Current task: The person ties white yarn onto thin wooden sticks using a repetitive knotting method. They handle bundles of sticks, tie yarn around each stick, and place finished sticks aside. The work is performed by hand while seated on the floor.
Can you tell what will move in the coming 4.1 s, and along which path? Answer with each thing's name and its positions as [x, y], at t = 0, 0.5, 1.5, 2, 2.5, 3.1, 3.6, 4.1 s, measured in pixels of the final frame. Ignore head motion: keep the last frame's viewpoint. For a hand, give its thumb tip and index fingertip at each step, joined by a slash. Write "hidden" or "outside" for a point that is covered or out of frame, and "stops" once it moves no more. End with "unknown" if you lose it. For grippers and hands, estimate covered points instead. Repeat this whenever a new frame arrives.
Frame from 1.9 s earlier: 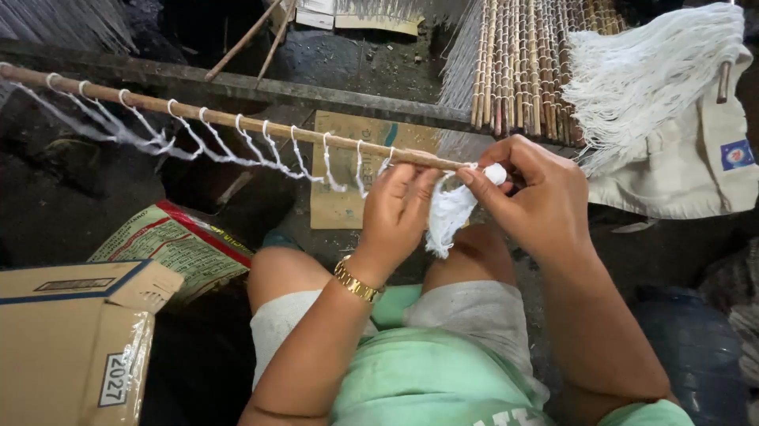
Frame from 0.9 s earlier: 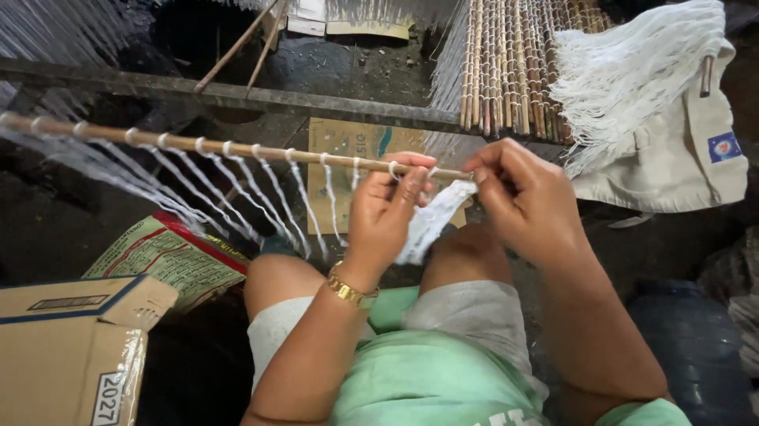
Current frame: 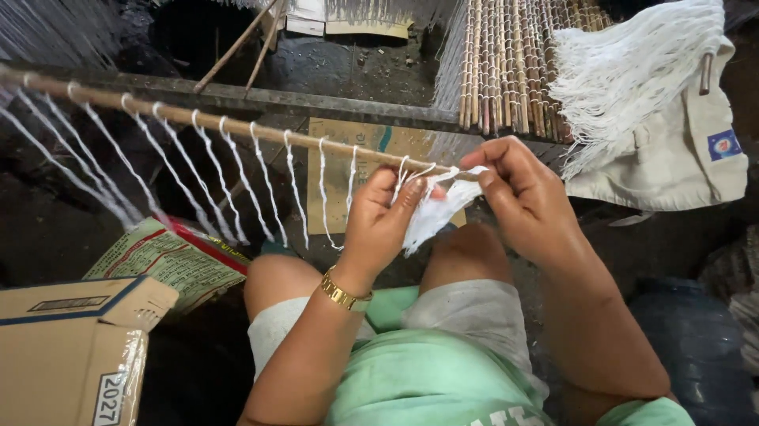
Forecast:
wooden stick strung with white yarn: [231, 125] [232, 114] [196, 123] [169, 79] [141, 57] [168, 45] outside outside
small white yarn bundle: [441, 207] [448, 208] [497, 114] [519, 73] [516, 64] stops
left hand: [422, 178]/[428, 179] [436, 185]/[441, 177] [348, 142]/[363, 151] [357, 108]/[381, 105] [386, 125]/[389, 114] [377, 113]/[393, 118] [334, 188]/[332, 182] outside
right hand: [483, 170]/[463, 159] [454, 172]/[465, 163] unknown

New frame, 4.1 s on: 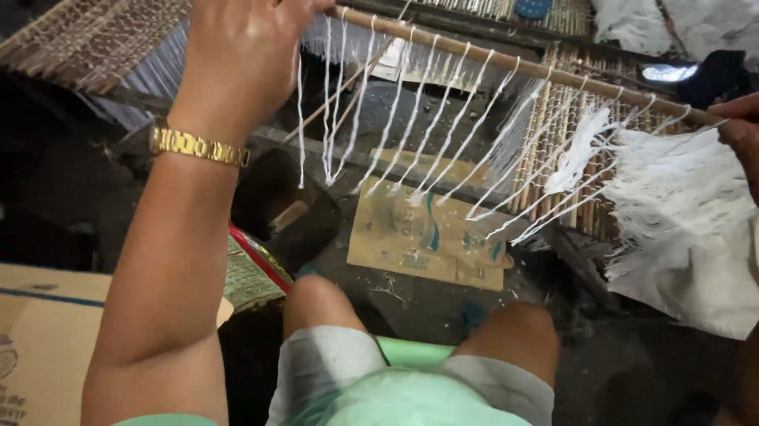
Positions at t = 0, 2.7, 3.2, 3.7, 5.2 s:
wooden stick strung with white yarn: [457, 49] [183, 32] [169, 35] hidden hidden
long wooden stick: [344, 85] [344, 85] [344, 85] [344, 85] [485, 94]
thin bare wooden stick: [362, 89] [362, 89] [362, 89] [362, 89] [457, 95]
left hand: [269, 23]/outside [136, 97]/[137, 100] [130, 90]/[126, 98] [235, 58]/[218, 55] [453, 143]/[457, 145]

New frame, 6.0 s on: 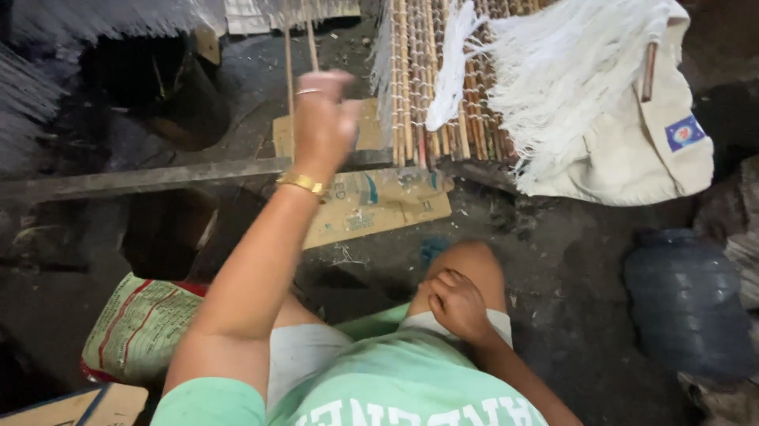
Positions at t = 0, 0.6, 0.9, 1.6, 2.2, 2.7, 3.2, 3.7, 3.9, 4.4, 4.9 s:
small white yarn bundle: [451, 65] [488, 33] [410, 96] [182, 278] [216, 226] [220, 214] [226, 195] [324, 212] [348, 251] [331, 231] [365, 252]
long wooden stick: [313, 50] [313, 50] [313, 50] [265, 99] [288, 273] [301, 255] [326, 255] [221, 186] [296, 192] [20, 337] [29, 330]
left hand: [357, 107]/[341, 88] [484, 54]/[480, 30] unknown
right hand: [430, 291]/[439, 300] [438, 294]/[437, 299] [412, 244]/[408, 240] [361, 147]/[346, 108] [526, 270]/[530, 278] [525, 266]/[530, 270] [538, 270]/[537, 277] [449, 269]/[446, 257] [347, 307]/[339, 287] [377, 236]/[370, 207] [375, 209]/[355, 193]

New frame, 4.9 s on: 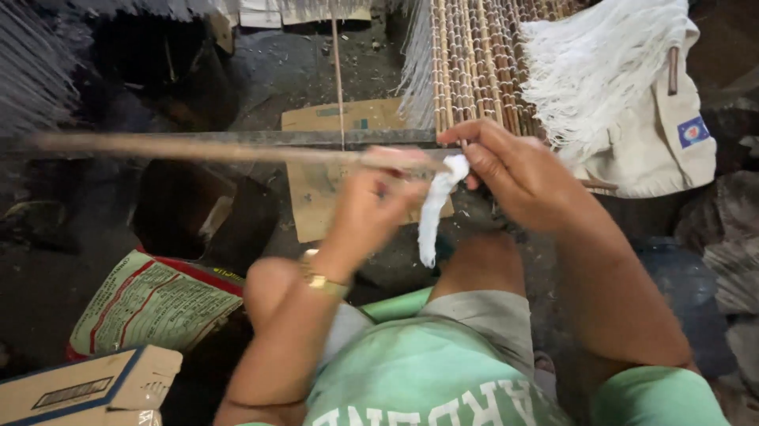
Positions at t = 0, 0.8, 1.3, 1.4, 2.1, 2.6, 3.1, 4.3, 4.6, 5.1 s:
small white yarn bundle: [436, 204] [415, 201] [398, 188] [407, 191] [402, 179] [373, 208] [398, 195] [412, 199] stops
long wooden stick: [308, 156] [297, 146] [284, 150] [273, 141] [292, 146] [320, 152] [294, 148] [300, 152] [296, 152] [344, 156]
left hand: [415, 170]/[412, 151] [395, 179]/[397, 173] [407, 194]/[388, 178] [407, 192]/[394, 182] [379, 187]/[392, 184] [330, 172]/[338, 167] [403, 196]/[383, 190] [408, 201]/[396, 193] [396, 189]/[398, 185] [343, 171]/[346, 173]
right hand: [472, 149]/[444, 140] [428, 171]/[416, 153] [418, 155]/[408, 157] [420, 152]/[408, 154] [400, 171]/[402, 163] [405, 170]/[408, 169] [421, 165]/[405, 164] [429, 159]/[428, 177] [408, 181]/[425, 179] [432, 173]/[427, 164]

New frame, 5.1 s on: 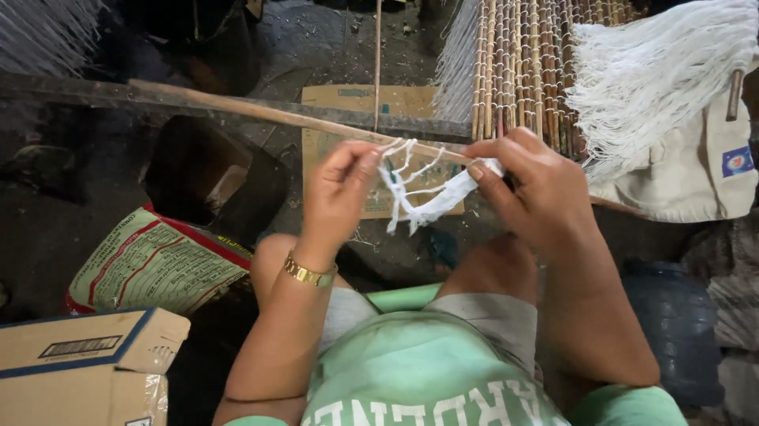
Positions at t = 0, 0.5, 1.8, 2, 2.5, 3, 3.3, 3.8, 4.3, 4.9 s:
small white yarn bundle: [448, 195] [451, 204] [514, 172] [523, 167] [486, 178] [469, 179] [437, 198] [446, 195] [451, 210] [449, 204]
long wooden stick: [385, 141] [369, 133] [453, 83] [465, 76] [464, 113] [408, 122] [358, 127] [329, 121] [317, 120] [318, 117]
left hand: [382, 155]/[384, 159] [365, 146]/[387, 165] [286, 175]/[297, 175] [301, 121]/[302, 95] [355, 132]/[370, 84] [442, 163]/[454, 163] [404, 146]/[415, 135] [421, 164]/[423, 164] [419, 167]/[418, 158] [401, 156]/[412, 162]

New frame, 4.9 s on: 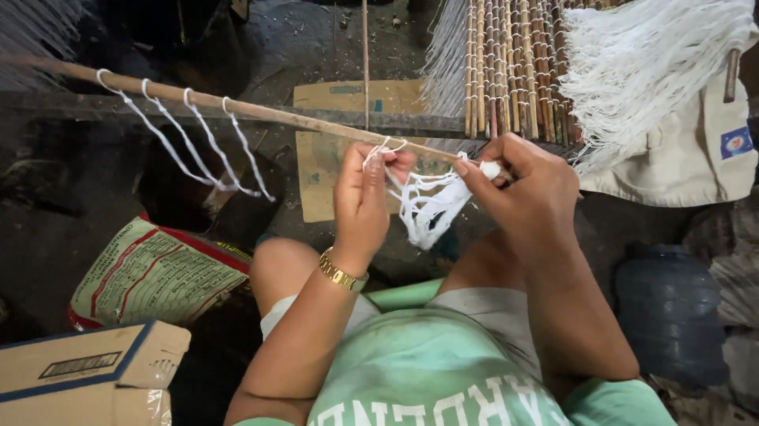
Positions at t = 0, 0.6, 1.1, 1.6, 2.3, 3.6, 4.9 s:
small white yarn bundle: [441, 204] [432, 194] [428, 180] [409, 178] [412, 169] [462, 154] [457, 183]
long wooden stick: [302, 122] [305, 122] [269, 115] [281, 92] [315, 96] [362, 70] [337, 102]
left hand: [389, 158]/[401, 163] [387, 162]/[388, 155] [353, 144]/[369, 166] [335, 124]/[351, 142] [236, 121]/[243, 114] [417, 142]/[430, 124] [447, 179]/[457, 167]
right hand: [461, 167]/[483, 170] [454, 160]/[476, 162] [436, 154]/[449, 146] [440, 141]/[424, 127] [453, 131]/[453, 128] [485, 100]/[486, 106] [492, 151]/[482, 142]

